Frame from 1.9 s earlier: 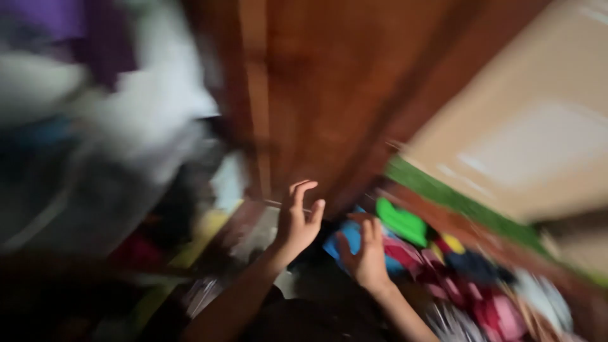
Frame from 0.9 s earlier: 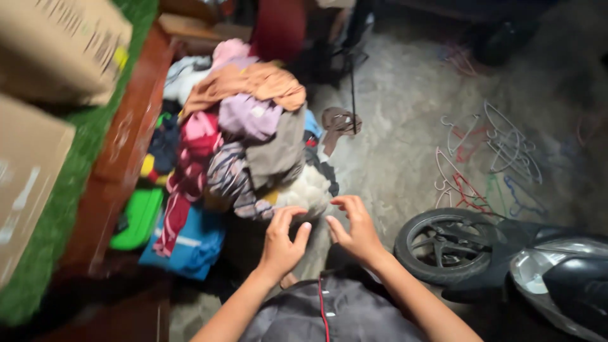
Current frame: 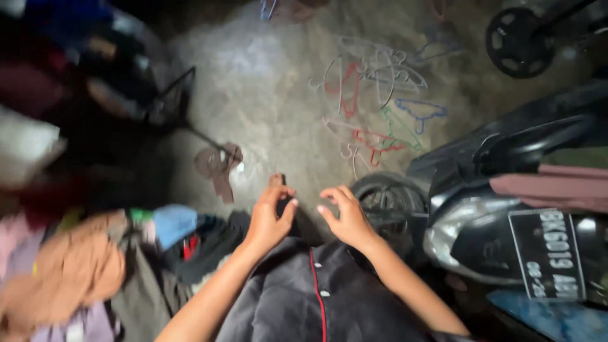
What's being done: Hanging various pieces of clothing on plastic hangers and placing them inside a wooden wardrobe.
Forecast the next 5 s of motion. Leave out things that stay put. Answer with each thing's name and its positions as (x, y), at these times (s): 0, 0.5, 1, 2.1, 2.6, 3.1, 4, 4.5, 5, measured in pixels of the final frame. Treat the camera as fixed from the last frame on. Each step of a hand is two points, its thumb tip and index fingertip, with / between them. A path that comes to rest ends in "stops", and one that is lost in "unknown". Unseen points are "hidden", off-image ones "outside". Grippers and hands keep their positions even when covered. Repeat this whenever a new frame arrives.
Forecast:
red plastic hanger: (348, 90) (348, 90) (348, 90) (334, 92) (354, 85) (338, 45) (178, 133) (56, 237) outside
gray curved plastic hanger: (333, 85) (333, 85) (333, 85) (322, 84) (341, 71) hidden hidden hidden hidden
left hand: (295, 202)/(291, 191) (297, 87)/(299, 78) (311, 97)/(309, 97) (307, 116)/(304, 116) (321, 79)/(316, 80) (303, 22)/(298, 22) (192, 98)/(156, 109) (51, 228)/(3, 232) outside
right hand: (320, 209)/(323, 194) (325, 119)/(330, 112) (339, 124)/(340, 125) (336, 114)/(340, 112) (363, 99)/(363, 105) (364, 30)/(365, 33) (228, 92)/(210, 92) (137, 224)/(92, 216) outside

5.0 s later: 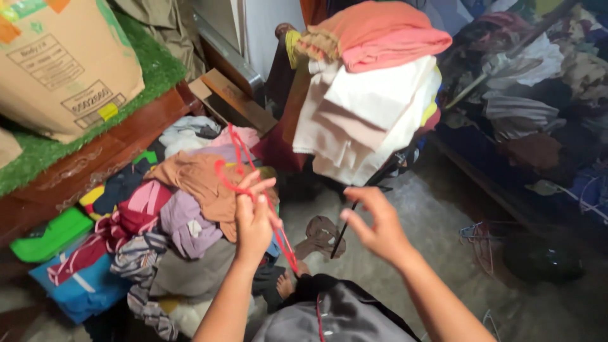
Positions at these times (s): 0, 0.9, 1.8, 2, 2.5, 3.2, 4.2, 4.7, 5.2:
red plastic hanger: (258, 195) (262, 134) (304, 131) (300, 133) (290, 128) (288, 81) (227, 199) (191, 237) (212, 212)
pink fringed scarf: (394, 49) (394, 49) (394, 49) (394, 49) (391, 52) (408, 34) (223, 167) (185, 134) (213, 125)
salmon orange scarf with tan fringe: (366, 24) (366, 24) (366, 24) (366, 24) outside outside (150, 85) (277, 82) (313, 65)
left hand: (260, 196)/(256, 174) (260, 128)/(262, 114) (320, 117)/(318, 97) (317, 114)/(314, 96) (307, 110)/(304, 91) (299, 42)/(299, 24) (198, 118)/(187, 92) (191, 149)/(183, 125) (201, 173)/(199, 148)
right hand: (343, 214)/(347, 191) (411, 25)/(418, 28) (428, 46)/(453, 13) (362, 64)/(372, 7) outside outside (220, 143)/(220, 125) (279, 20)/(260, 21) (357, 12)/(336, 6)

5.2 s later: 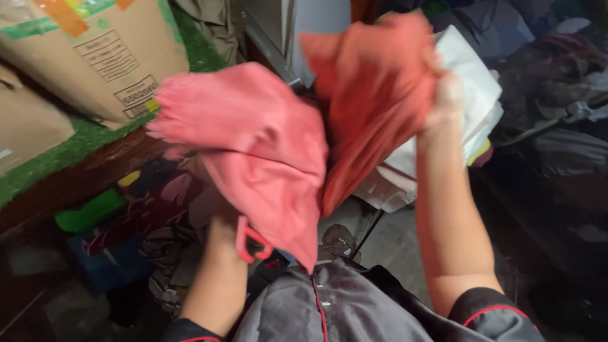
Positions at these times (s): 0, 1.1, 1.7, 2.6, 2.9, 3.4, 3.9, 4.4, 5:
red plastic hanger: (251, 239) (273, 233) (278, 232) (295, 231) (311, 237) (315, 176) (285, 197) (277, 193) (272, 203)
pink fringed scarf: (261, 147) (281, 140) (287, 151) (298, 146) (309, 145) (290, 152) (315, 204) (299, 197) (284, 204)
salmon orange scarf with tan fringe: (371, 95) (425, 105) stops
left hand: (242, 191)/(243, 165) (265, 194)/(268, 171) (276, 204)/(284, 180) (342, 151)/(349, 124) (336, 160)/(342, 131) (330, 191)/(349, 195) (271, 172)/(278, 187) (261, 156)/(269, 169) (262, 179)/(273, 189)
right hand: (429, 48)/(406, 37) (346, 141)/(360, 117) (399, 91)/(416, 59) (422, 80)/(452, 57) (339, 172)/(348, 163) (260, 193)/(262, 176) (282, 209)/(273, 184) (314, 218)/(310, 204) (310, 294)/(293, 271)

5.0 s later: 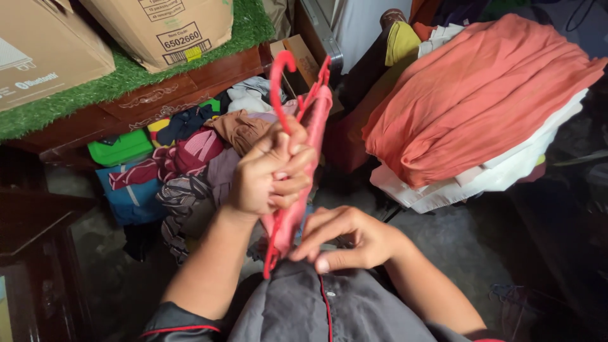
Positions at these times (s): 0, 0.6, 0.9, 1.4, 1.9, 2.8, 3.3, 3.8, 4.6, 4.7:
red plastic hanger: (293, 161) (295, 166) (294, 165) (296, 170) (310, 162) (316, 141) (331, 112) (208, 148) (259, 231) (254, 243)
pink fringed scarf: (304, 166) (323, 161) (311, 170) (321, 205) (325, 183) (332, 161) (351, 148) (236, 184) (222, 316) (212, 328)
salmon orange scarf with tan fringe: (475, 95) (475, 95) (475, 95) (475, 95) (485, 95) hidden hidden hidden (284, 169) (278, 182)
left hand: (287, 134)/(296, 147) (287, 134)/(291, 152) (275, 146)/(278, 164) (272, 176)/(271, 191) (292, 146)/(290, 163) (308, 108)/(307, 125) (322, 74)/(324, 95) (176, 115)/(191, 138) (251, 233)/(266, 228) (247, 238)/(253, 248)
right hand: (312, 262)/(300, 236) (295, 228)/(290, 210) (329, 192)/(321, 186) (371, 122)/(384, 103) (465, 138)/(462, 129) unknown

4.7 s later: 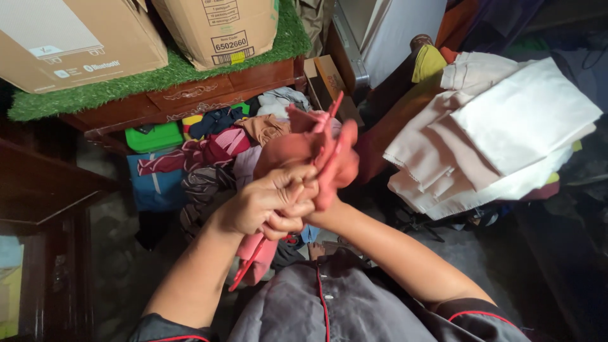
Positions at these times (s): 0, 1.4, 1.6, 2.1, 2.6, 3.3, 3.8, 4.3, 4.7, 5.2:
red plastic hanger: (300, 185) outside outside outside outside hidden outside outside outside hidden
pink fringed scarf: (257, 252) outside outside outside outside hidden outside hidden hidden hidden
salmon orange scarf with tan fringe: (313, 157) outside outside outside outside hidden outside hidden hidden hidden
left hand: (294, 181)/(299, 189) (186, 306)/(204, 289) (128, 323)/(125, 303) outside outside outside outside outside outside outside
right hand: (299, 168)/(300, 157) (260, 335)/(265, 322) (218, 314)/(238, 308) outside outside outside outside outside outside outside

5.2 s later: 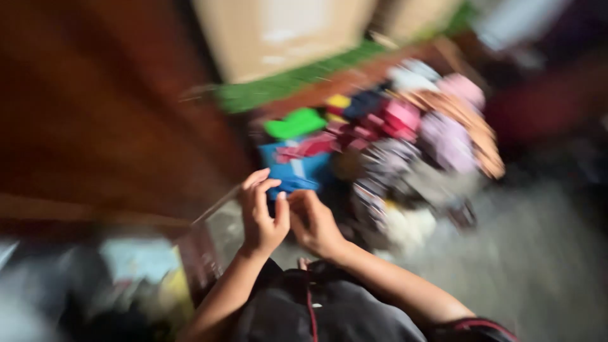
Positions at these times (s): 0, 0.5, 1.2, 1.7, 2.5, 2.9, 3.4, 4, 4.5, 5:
left hand: (280, 194)/(276, 182) (411, 253)/(421, 242) outside outside outside (492, 339)/(493, 339) outside outside outside outside
right hand: (288, 213)/(290, 198) (419, 261)/(425, 257) outside outside outside outside outside outside outside outside

